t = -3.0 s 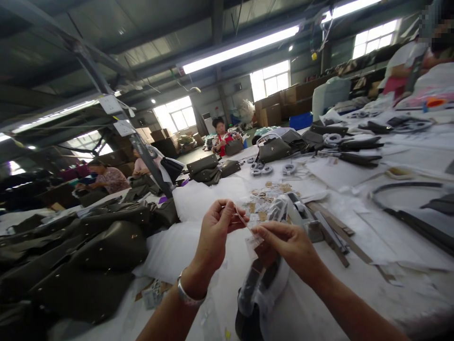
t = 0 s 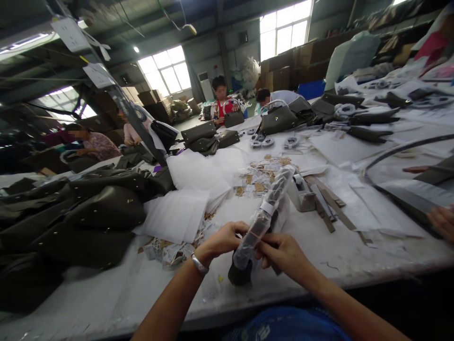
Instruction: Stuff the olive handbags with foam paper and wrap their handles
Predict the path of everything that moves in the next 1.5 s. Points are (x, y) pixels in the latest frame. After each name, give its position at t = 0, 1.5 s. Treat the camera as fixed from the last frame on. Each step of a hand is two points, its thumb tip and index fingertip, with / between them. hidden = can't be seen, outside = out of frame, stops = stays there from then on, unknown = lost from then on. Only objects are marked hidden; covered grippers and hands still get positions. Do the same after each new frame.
olive handbag with foam wrapping: (255, 237) (265, 221)
left hand: (257, 248)/(257, 243) (245, 243)/(249, 234)
right hand: (253, 238)/(253, 251) (252, 252)/(240, 219)

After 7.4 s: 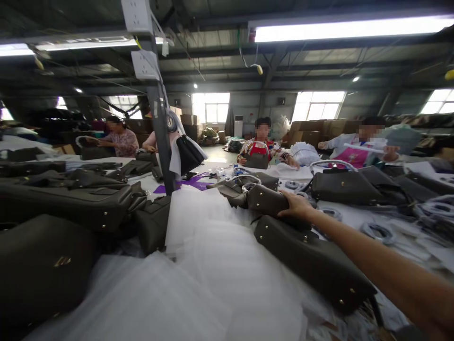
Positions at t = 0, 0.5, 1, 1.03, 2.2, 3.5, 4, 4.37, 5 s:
olive handbag with gold clasp: (275, 203) (297, 193) hidden hidden outside outside outside outside hidden
white foam paper sheet: (142, 303) (142, 303) (142, 303) (142, 303) (142, 303) (142, 318) (150, 317) (183, 274) outside
right hand: (280, 211)/(279, 194) (332, 198)/(332, 197) unknown

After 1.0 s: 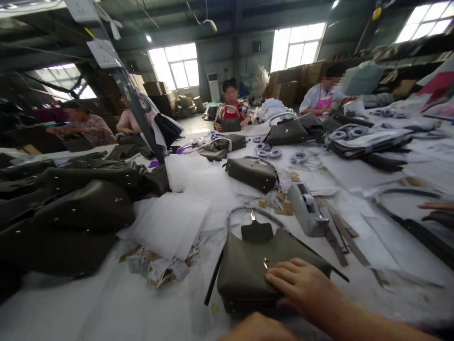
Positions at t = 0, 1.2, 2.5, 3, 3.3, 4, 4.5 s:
olive handbag with gold clasp: (264, 266) (261, 265) (252, 240) (252, 240) (254, 251) (259, 273) (262, 268)
white foam paper sheet: (169, 224) (169, 224) (171, 224) (175, 223) (184, 190) (259, 271) (258, 263)
left hand: outside (273, 318)/(279, 293) unknown
right hand: (277, 287)/(268, 279) (284, 292)/(275, 274) (172, 218)/(178, 209) (174, 213)/(178, 208) (193, 204)/(191, 202) (283, 306)/(286, 292) (272, 281)/(259, 257)

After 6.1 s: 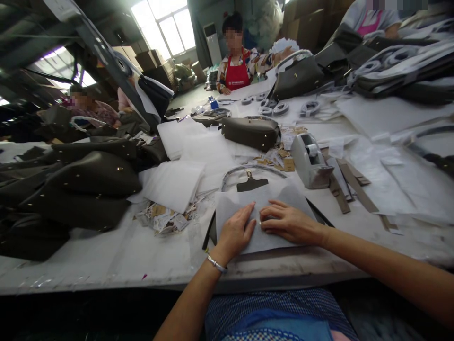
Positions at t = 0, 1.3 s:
left hand: (254, 222)/(256, 204) (249, 224)/(254, 213)
right hand: (268, 231)/(262, 230) (270, 227)/(257, 211)

